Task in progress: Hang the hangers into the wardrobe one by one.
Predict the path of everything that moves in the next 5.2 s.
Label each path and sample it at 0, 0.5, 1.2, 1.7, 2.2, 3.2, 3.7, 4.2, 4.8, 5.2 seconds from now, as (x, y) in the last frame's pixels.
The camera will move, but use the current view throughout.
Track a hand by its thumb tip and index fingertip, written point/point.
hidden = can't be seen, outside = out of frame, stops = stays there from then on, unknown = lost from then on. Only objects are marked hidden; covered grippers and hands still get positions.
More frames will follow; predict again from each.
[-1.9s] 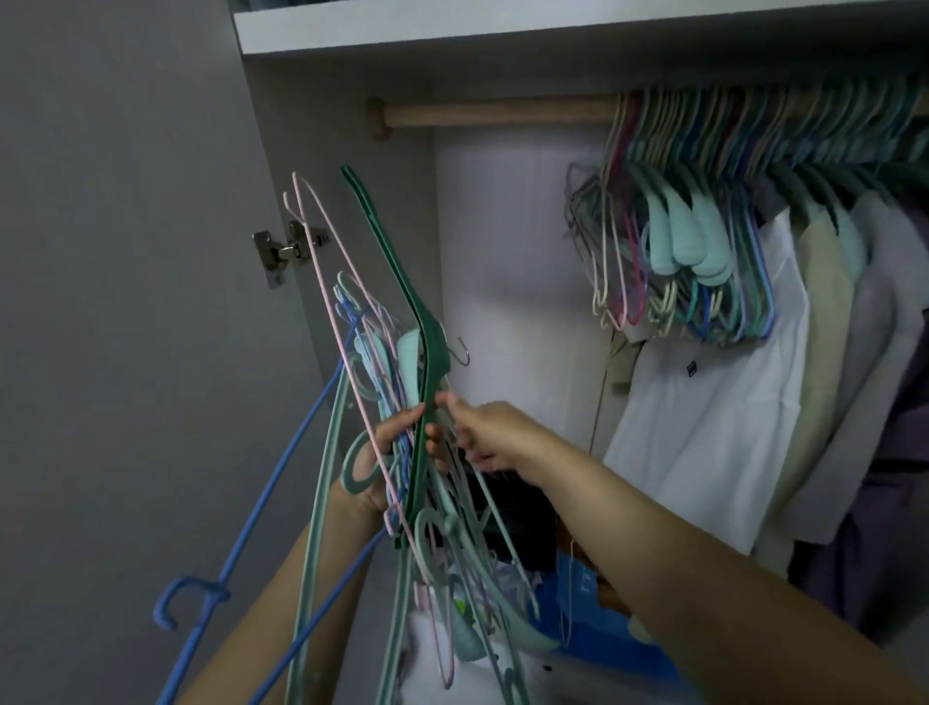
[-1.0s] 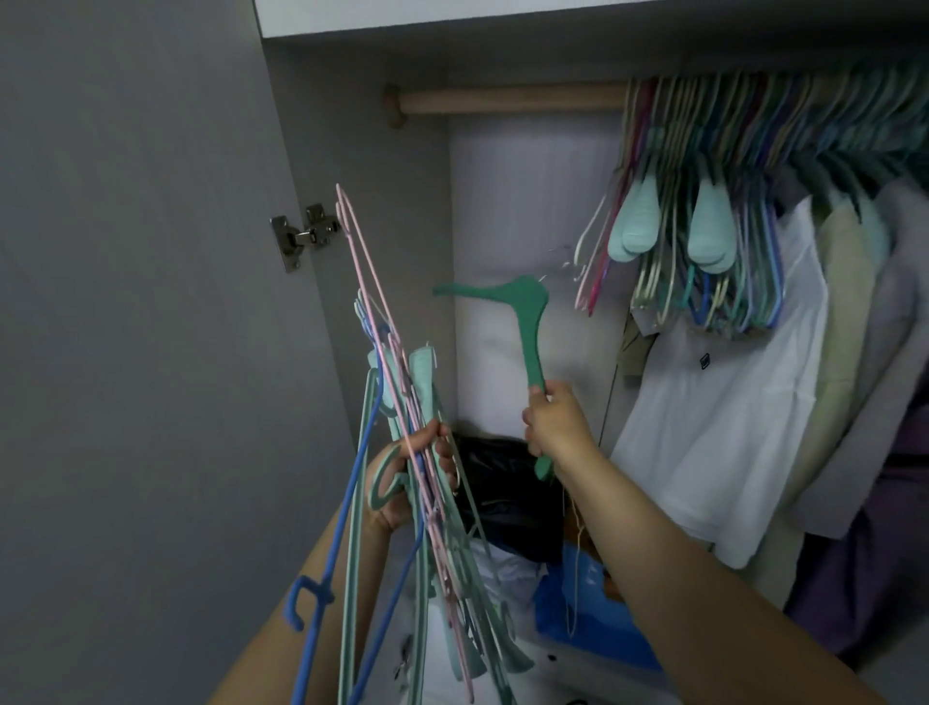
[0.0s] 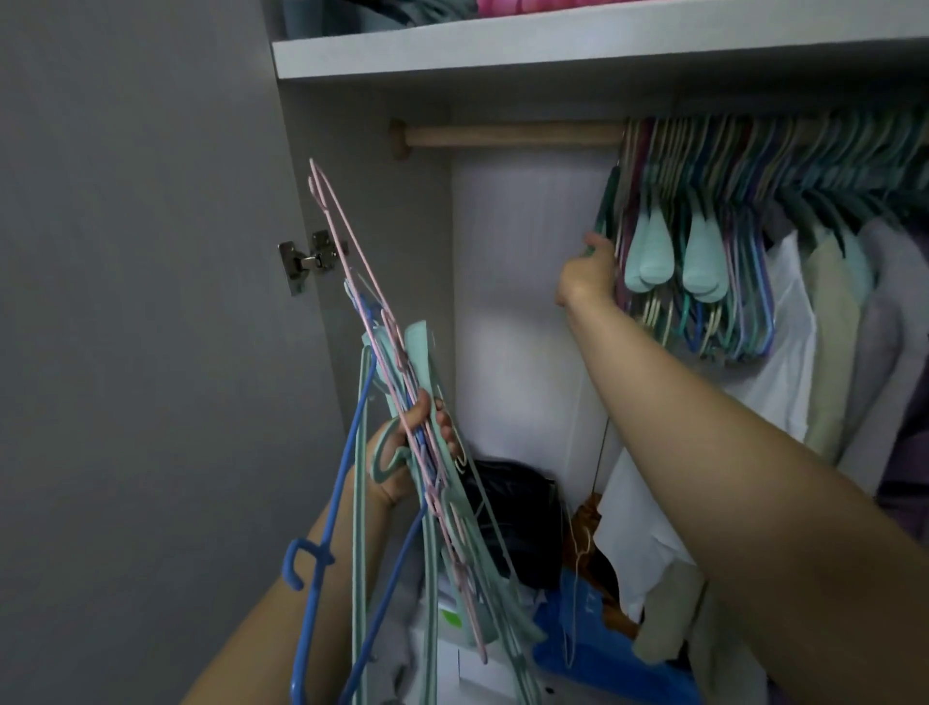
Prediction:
bunch of assorted hangers: (414, 458) (418, 484) (428, 497) (410, 523) (410, 513) (434, 443) (421, 463) (441, 504) (480, 513) (492, 517)
dark green hanger: (605, 211) (628, 251) stops
wide mint plastic hanger: (457, 494) (463, 515) (470, 522) (515, 531) (553, 483) (559, 217) (610, 243) stops
thin pink wire hanger: (370, 305) (369, 353) (405, 365) (409, 395) (395, 384) (409, 313) (381, 324) (460, 371) (639, 341) (620, 354)
blue hanger: (348, 531) (355, 542) (338, 558) (409, 546) (390, 534) (435, 429) (385, 482) (439, 504) (518, 524) (517, 490)
left hand: (442, 399)/(444, 412) (433, 418)/(442, 425) (450, 430)/(458, 443) (435, 461)/(433, 466) (434, 446)/(431, 452) (447, 384)/(429, 388) (442, 389)/(448, 397) (448, 440)/(455, 426) (470, 430)/(468, 442) (474, 419)/(482, 431)
right hand: (581, 268)/(584, 239) (454, 515)/(464, 466) (504, 407)/(465, 363) (502, 402)/(491, 405) (572, 410)/(601, 427) (566, 240)/(550, 242) (501, 346)/(496, 351) (476, 442)/(451, 448) (578, 381)/(547, 399) (582, 385)/(546, 428)

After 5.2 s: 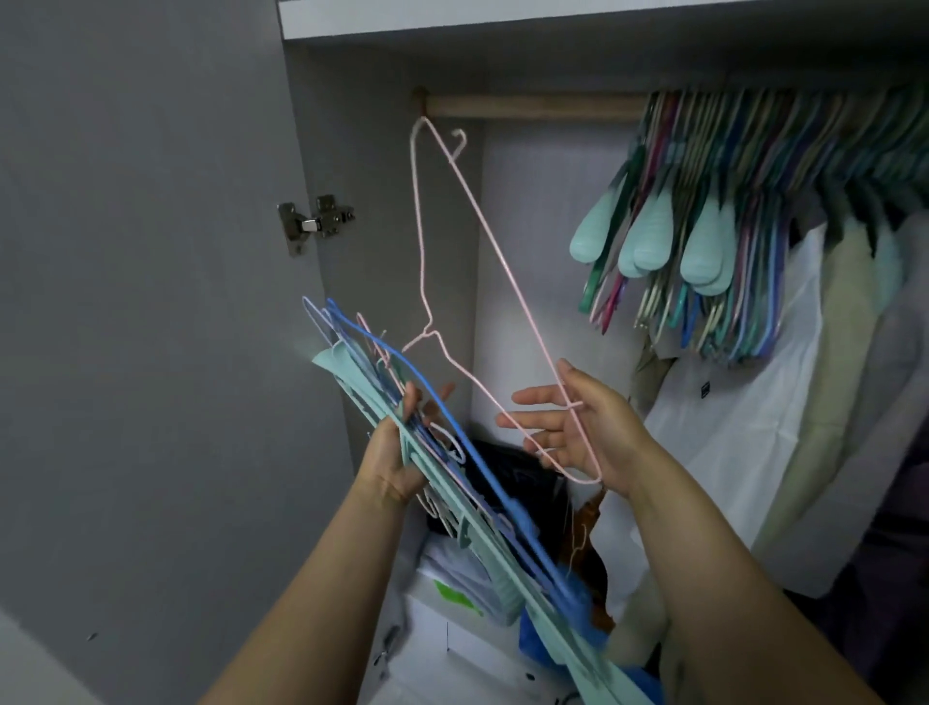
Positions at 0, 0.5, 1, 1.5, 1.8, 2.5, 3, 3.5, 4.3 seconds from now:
bunch of assorted hangers: (443, 487) (451, 484) (444, 474) (450, 449) (441, 418) (420, 432) (424, 451) (435, 475) (457, 477)
thin pink wire hanger: (476, 313) (473, 354) (479, 312) (496, 269) (495, 195) (557, 219) (578, 270) stops
wide mint plastic hanger: hidden hidden hidden hidden hidden (476, 447) (492, 450) (515, 453) (527, 457)
blue hanger: (472, 465) (495, 461) (499, 466) (507, 442) (487, 417) (407, 468) (404, 493) (437, 517) (541, 473)
left hand: (435, 389)/(449, 403) (446, 399)/(455, 398) (437, 406)/(434, 403) (444, 381)/(440, 377) (447, 335)/(435, 354) (425, 340)/(441, 364) (423, 366)/(438, 393) (430, 390)/(446, 376) (476, 432)/(481, 443)
right hand: (551, 368)/(512, 408) (524, 417)/(497, 447) (545, 366)/(546, 343) (541, 324)/(537, 297) (538, 241)/(551, 203) (561, 288)/(591, 269) (516, 468)/(515, 520) (593, 491)/(597, 529) (576, 490)/(564, 492)

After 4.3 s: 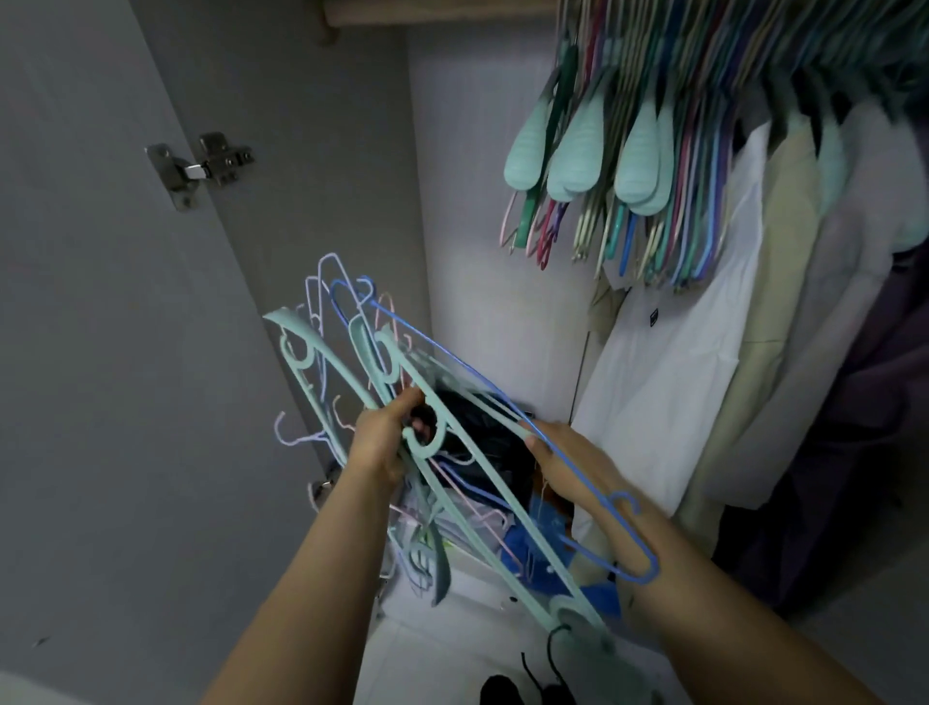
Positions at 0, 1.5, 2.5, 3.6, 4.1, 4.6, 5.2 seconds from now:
bunch of assorted hangers: (406, 436) (325, 335) (363, 596) outside outside outside outside
wide mint plastic hanger: (479, 407) (458, 109) hidden hidden hidden hidden hidden
thin cream wire hanger: hidden hidden outside outside outside (507, 696) outside
blue hanger: (493, 422) (360, 356) (431, 630) outside outside outside outside
left hand: (422, 388)/(429, 398) (357, 264)/(324, 293) (412, 542)/(377, 567) outside outside (423, 677)/(413, 687) (361, 666)/(370, 652)
right hand: (530, 434)/(520, 437) (462, 128)/(456, 120) (489, 550)/(481, 539) outside outside (473, 668)/(457, 663) (317, 671)/(346, 632)

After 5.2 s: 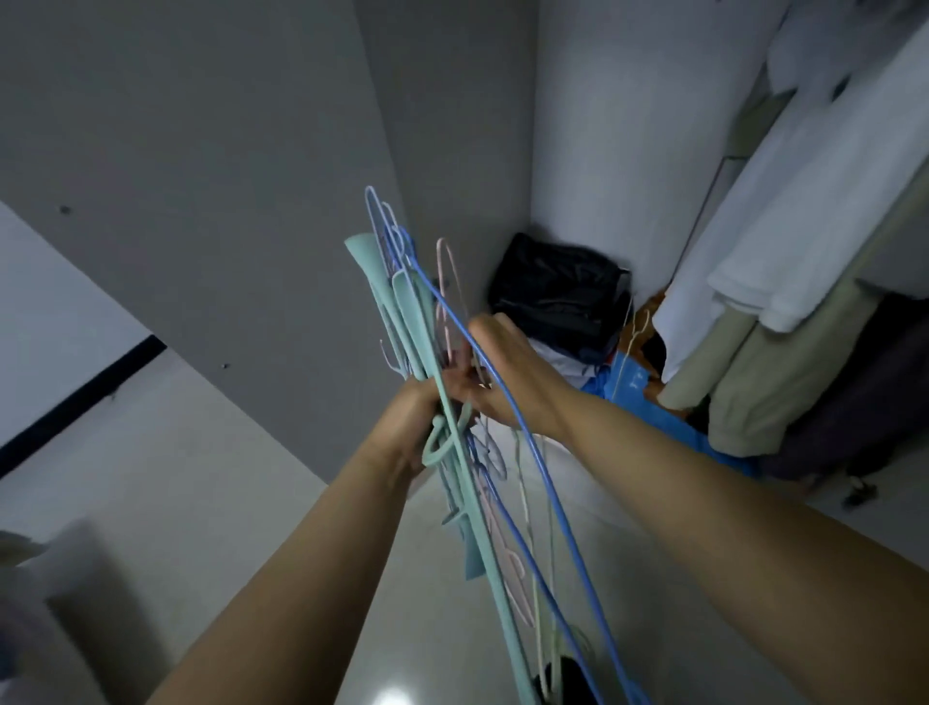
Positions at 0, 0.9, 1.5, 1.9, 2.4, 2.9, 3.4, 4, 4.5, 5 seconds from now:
bunch of assorted hangers: (450, 436) (485, 248) (417, 86) (431, 93) (499, 250) (507, 328) (505, 329) (474, 272) (445, 207) (439, 123)
thin cream wire hanger: (534, 531) (597, 203) outside outside outside outside outside outside outside hidden
thin cream wire hanger: (626, 346) (626, 346) (626, 346) (626, 346) (626, 346) (622, 341) (612, 343) (583, 270) (555, 52) outside
thin pink wire hanger: (457, 320) (501, 145) outside (491, 11) (541, 200) (529, 283) (536, 292) (491, 214) (440, 113) (433, 15)
blue hanger: (523, 465) (576, 265) (465, 141) (483, 146) (553, 288) (557, 342) (549, 341) (537, 284) (525, 208) (554, 115)
left hand: (474, 390)/(479, 387) (506, 210)/(507, 218) (461, 2)/(453, 33) (477, 43)/(467, 60) (516, 220)/(524, 224) (515, 312)/(510, 320) (521, 308)/(512, 325) (483, 249)/(490, 253) (446, 172)/(454, 178) (448, 56)/(451, 73)
right hand: (442, 376)/(464, 358) (601, 257)/(611, 281) outside outside (609, 227)/(605, 246) (609, 366)/(607, 365) (601, 359)/(598, 358) (589, 268)/(588, 263) (587, 53)/(585, 15) outside

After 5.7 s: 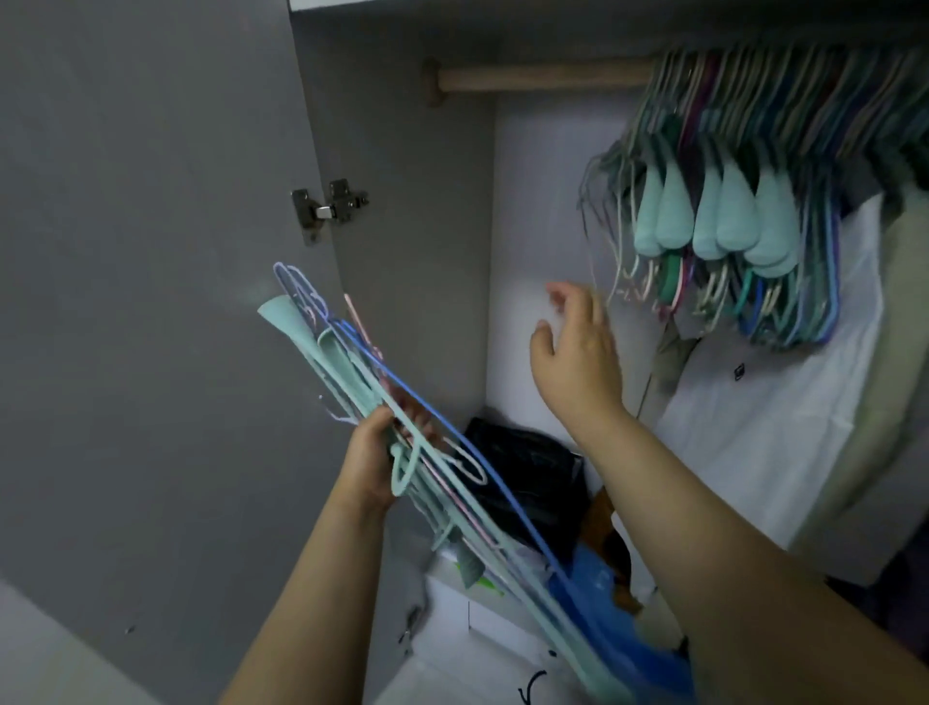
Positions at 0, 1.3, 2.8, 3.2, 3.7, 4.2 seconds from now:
bunch of assorted hangers: (421, 465) (410, 484) (420, 514) (381, 508) (418, 501) (418, 526)
thin pink wire hanger: (385, 371) (466, 390) (375, 501) (434, 503) (578, 238) (458, 397)
blue hanger: (486, 480) (455, 549) (460, 569) (431, 561) (526, 542) (517, 531)
left hand: (421, 402)/(400, 415) (387, 398)/(415, 392) (427, 448)/(432, 447) (379, 467)/(391, 441) (422, 437)/(417, 449) (418, 476)/(418, 485)
right hand: (548, 327)/(552, 291) (592, 451)/(606, 492) (494, 388)/(481, 395) (554, 370)/(532, 406) (558, 360)/(564, 413) (579, 431)/(569, 456)

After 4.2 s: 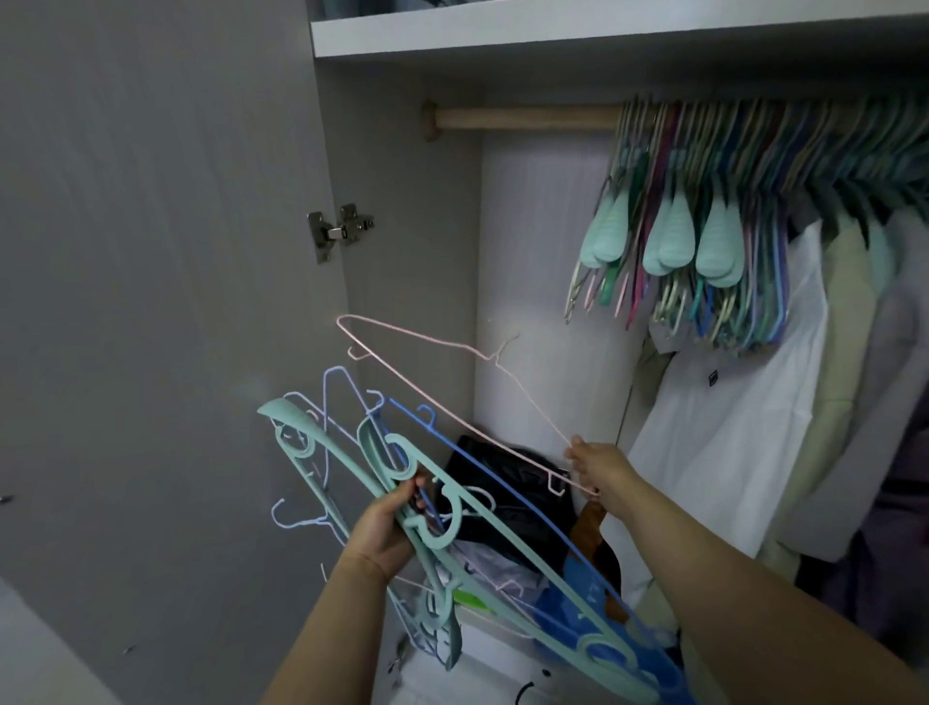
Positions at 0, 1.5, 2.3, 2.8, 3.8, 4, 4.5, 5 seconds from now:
bunch of assorted hangers: (428, 523) (379, 418) (392, 490) (406, 509) (409, 514) (408, 493) (432, 465) (431, 436)
thin pink wire hanger: (472, 392) (579, 239) (561, 291) stops
blue hanger: (523, 523) (479, 384) (542, 391) (531, 438) (521, 459) (560, 516) (556, 451) (531, 200)
left hand: (428, 474)/(427, 485) (394, 380)/(402, 376) (392, 446)/(405, 445) (400, 446)/(414, 459) (419, 456)/(437, 435) (415, 430)/(421, 415) (447, 399)/(460, 393) (458, 387)/(443, 380)
right hand: (572, 434)/(564, 458) (566, 290)/(585, 281) (564, 348)/(602, 390) (536, 383)/(566, 411) (498, 403)/(545, 413) (509, 433)/(511, 446) (553, 471)/(564, 489) (504, 225)/(503, 249)

